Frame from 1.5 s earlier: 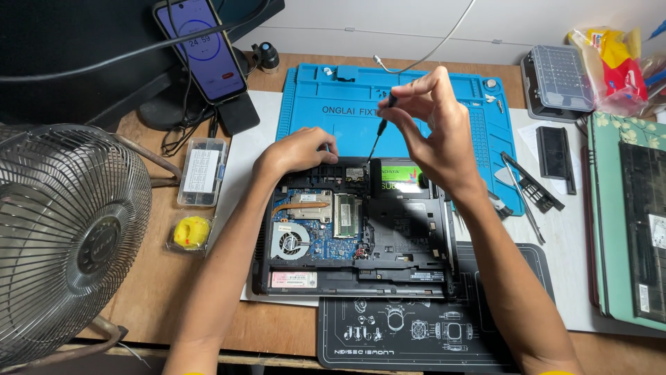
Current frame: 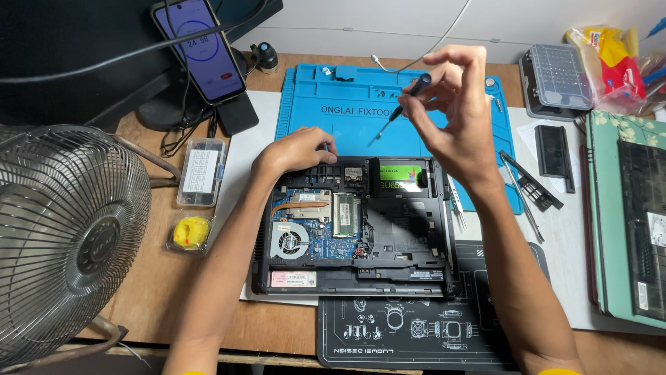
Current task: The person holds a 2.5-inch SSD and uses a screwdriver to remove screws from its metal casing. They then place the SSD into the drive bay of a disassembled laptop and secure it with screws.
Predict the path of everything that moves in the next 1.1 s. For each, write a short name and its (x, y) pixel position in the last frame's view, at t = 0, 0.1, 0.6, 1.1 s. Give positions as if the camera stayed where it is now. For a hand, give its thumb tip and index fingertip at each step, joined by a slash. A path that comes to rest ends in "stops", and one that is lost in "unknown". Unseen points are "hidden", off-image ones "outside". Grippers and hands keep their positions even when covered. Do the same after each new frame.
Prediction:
black precision screwdriver: (401, 108) (381, 106) (368, 133) (369, 131)
right hand: (402, 97)/(431, 64) (398, 103)/(420, 71) (401, 142)/(395, 134) (398, 144)/(397, 137)

